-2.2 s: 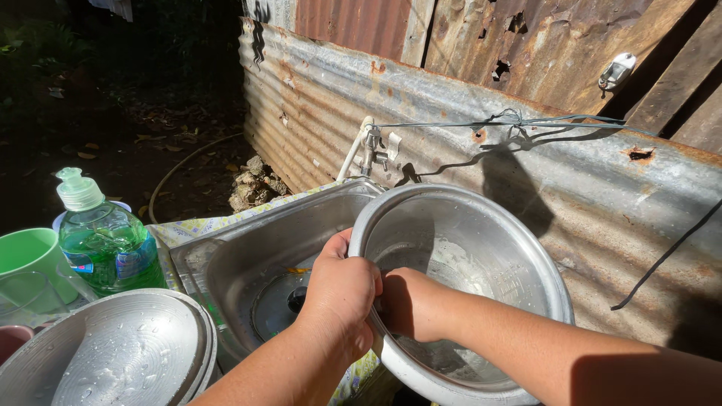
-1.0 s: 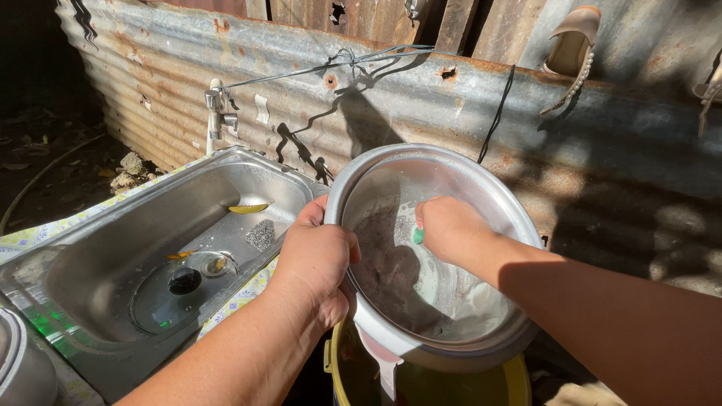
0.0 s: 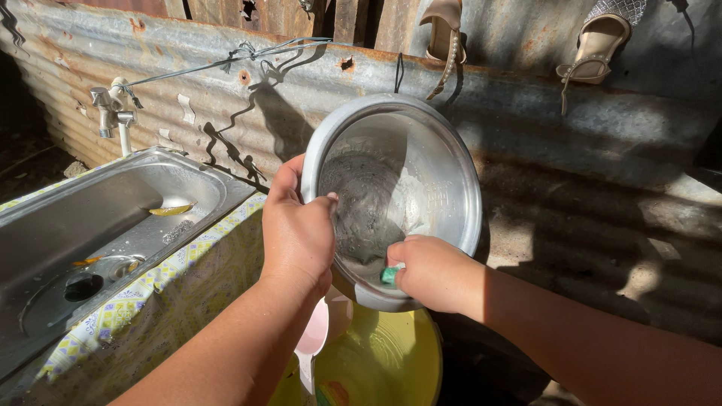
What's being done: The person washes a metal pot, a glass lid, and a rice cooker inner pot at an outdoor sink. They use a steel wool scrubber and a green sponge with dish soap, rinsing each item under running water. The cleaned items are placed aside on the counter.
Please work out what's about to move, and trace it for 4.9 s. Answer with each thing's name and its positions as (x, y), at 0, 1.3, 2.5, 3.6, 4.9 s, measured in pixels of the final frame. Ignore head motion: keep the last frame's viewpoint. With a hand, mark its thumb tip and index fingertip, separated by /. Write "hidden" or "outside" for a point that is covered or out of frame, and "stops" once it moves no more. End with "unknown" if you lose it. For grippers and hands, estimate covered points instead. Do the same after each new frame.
metal rice cooker inner pot: (390, 197) (436, 267) (472, 286) (374, 274) (361, 301)
green sponge: (390, 274) hidden (388, 269) (341, 342) (338, 214)
left hand: (335, 191)/(324, 151) (361, 242)/(357, 209) (382, 266)/(383, 223) (288, 285)/(271, 237) (322, 235)/(323, 208)
right hand: (399, 275)/(392, 269) (365, 314)/(356, 313) (388, 262)/(372, 257) (348, 400)/(316, 333) (335, 222)/(334, 201)

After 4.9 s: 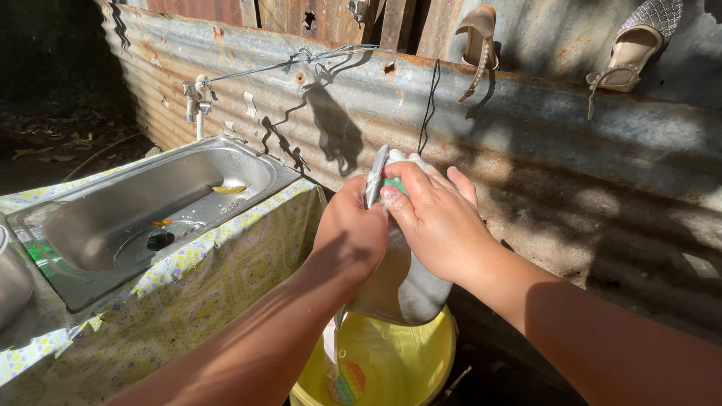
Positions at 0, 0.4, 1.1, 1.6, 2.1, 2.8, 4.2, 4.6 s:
metal rice cooker inner pot: (406, 262) (396, 278) (410, 256) (415, 252) (398, 259) (351, 301) (407, 250) (366, 261)
green sponge: (394, 186) (390, 203) hidden hidden hidden hidden hidden (386, 192)
left hand: (379, 202)/(380, 183) (380, 228)/(393, 214) (389, 212)/(402, 197) (393, 218)/(405, 203) (349, 214)/(369, 205) (361, 167)/(391, 229) (382, 208)/(378, 215) (369, 203)/(360, 203)
right hand: (392, 191)/(391, 177) (397, 212)/(400, 191) (418, 183)/(421, 165) (442, 165)/(431, 186) (454, 188)/(445, 199) (363, 223)/(340, 214) (418, 170)/(411, 186) (401, 199)/(394, 178)

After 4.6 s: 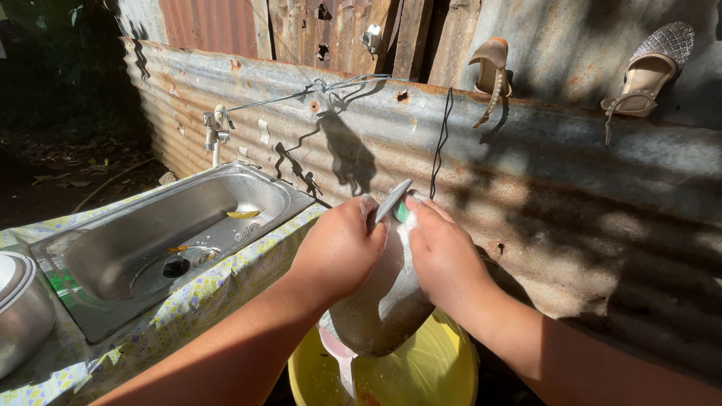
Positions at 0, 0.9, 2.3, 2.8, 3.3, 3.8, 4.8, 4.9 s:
metal rice cooker inner pot: (384, 282) (396, 227) (381, 275) (372, 328) (360, 291) (419, 326) (460, 320) (453, 307)
green sponge: (402, 211) hidden (415, 238) (388, 292) (421, 275) (450, 261) (393, 253) (379, 259)
left hand: (386, 223)/(376, 223) (327, 202)/(333, 207) (353, 259)/(367, 245) (328, 255)/(312, 241) (293, 266)/(280, 235) (335, 285)/(328, 256) (368, 281)/(361, 242) (367, 266)/(363, 226)
right hand: (418, 218)/(410, 197) (453, 257)/(433, 256) (427, 233)/(402, 227) (377, 286)/(374, 281) (417, 336)/(406, 325) (465, 280)/(449, 276) (402, 273)/(386, 261) (388, 286)/(374, 275)

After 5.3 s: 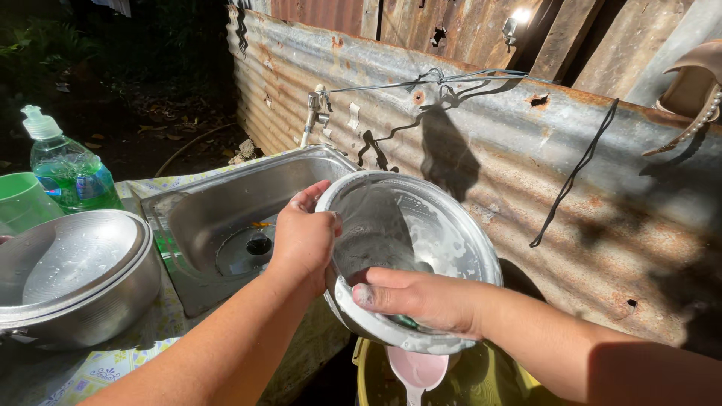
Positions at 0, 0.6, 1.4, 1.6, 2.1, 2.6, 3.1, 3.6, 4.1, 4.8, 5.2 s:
metal rice cooker inner pot: (408, 257) (320, 191) (311, 177) (312, 177) (315, 184) (294, 213) (289, 191) stops
green sponge: (406, 321) hidden hidden hidden hidden hidden hidden (233, 159) (260, 167) (258, 164) (257, 173)
glass lid with black knob: (254, 249) (254, 249) (254, 249) (255, 260) (239, 246) (243, 202) (259, 195) (253, 200) (236, 205) (245, 209) (194, 165)
left hand: (339, 219)/(330, 183) (266, 224)/(270, 222) (263, 261)/(259, 240) (256, 267)/(267, 250) (226, 241)/(225, 240) (210, 196)/(215, 197) (237, 180)/(250, 178) (235, 184)/(256, 188) (225, 181)/(244, 181) (245, 189)/(254, 188) (194, 143)/(210, 137)
right hand: (356, 307)/(357, 309) (312, 242)/(301, 228) (319, 223)/(307, 219) (319, 220)/(310, 218) (319, 226)/(309, 223) (297, 260)/(286, 250) (241, 172)/(231, 166) (243, 186)/(241, 174) (256, 197)/(256, 178) (260, 202)/(261, 182) (261, 205)/(257, 188)

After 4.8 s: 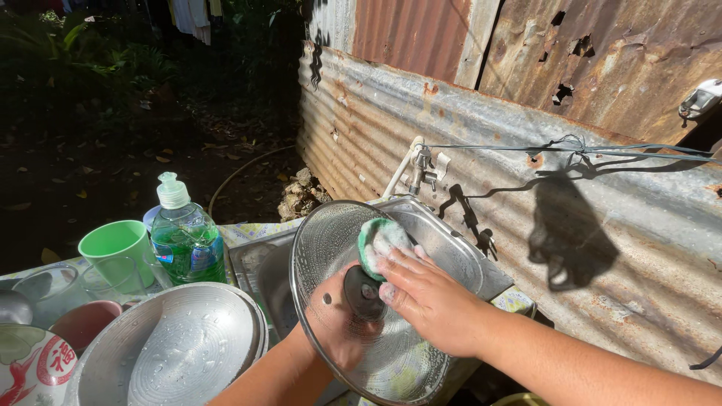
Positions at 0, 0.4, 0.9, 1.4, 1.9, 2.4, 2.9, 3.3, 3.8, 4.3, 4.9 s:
green sponge: (384, 246) (386, 259) (414, 212) (471, 252) (440, 228) (407, 201) (421, 202) (429, 202) (379, 260) (319, 330) (319, 330)
glass lid with black knob: (370, 300) (323, 246) (391, 225) (374, 247) (415, 273) (400, 298) (402, 268) (414, 252) (335, 222) (290, 185) (377, 232)
left hand: (363, 269)/(373, 270) (322, 218)/(334, 209) (324, 212)/(350, 220) (325, 220)/(326, 207) (419, 275)/(413, 211) (413, 251)/(424, 246) (395, 209)/(408, 208) (378, 200)/(395, 198) (304, 202)/(312, 195) (273, 156)/(273, 147) (329, 205)/(340, 202)
right hand: (387, 294)/(378, 261) (395, 302)/(378, 271) (403, 222)/(403, 179) (467, 229)/(463, 232) (405, 183)/(393, 199) (411, 183)/(407, 177) (401, 175)/(386, 186) (429, 194)/(419, 210) (359, 247)/(365, 214) (355, 238)/(345, 236) (406, 170)/(420, 161)

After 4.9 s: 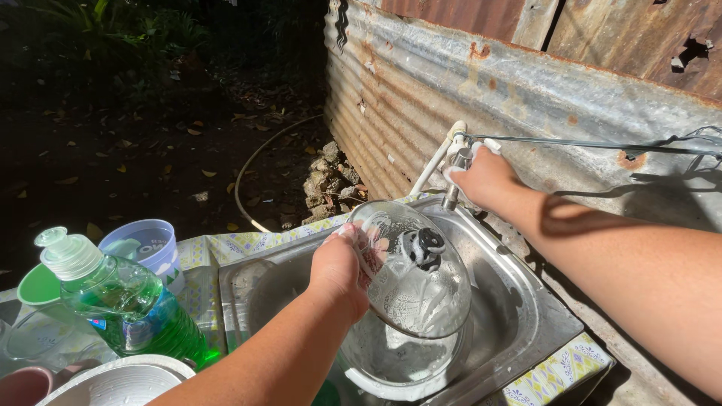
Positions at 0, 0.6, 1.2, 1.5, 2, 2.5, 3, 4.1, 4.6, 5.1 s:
glass lid with black knob: (408, 268) (421, 268) (420, 272) (421, 260) (423, 258) (427, 251) (415, 251) (430, 237) (447, 254) (439, 254)
metal faucet handle: (464, 155) (472, 146) (472, 140) stops
left hand: (347, 228)/(362, 223) (362, 238)/(374, 237) (355, 248)/(374, 247) (354, 238)/(376, 237) (355, 234)/(371, 235) (409, 241)/(391, 227) (429, 263)/(400, 233) (377, 233)/(385, 229) (381, 227)/(403, 234) (376, 231)/(395, 234)
right hand: (453, 174)/(474, 160) (470, 162)/(466, 153) (436, 238)/(410, 219) (429, 225)/(410, 211) (436, 219)/(433, 208) (479, 226)/(457, 229) (474, 229)/(451, 235) (425, 251)/(424, 230) (424, 246)/(417, 211) (433, 280)/(412, 249)

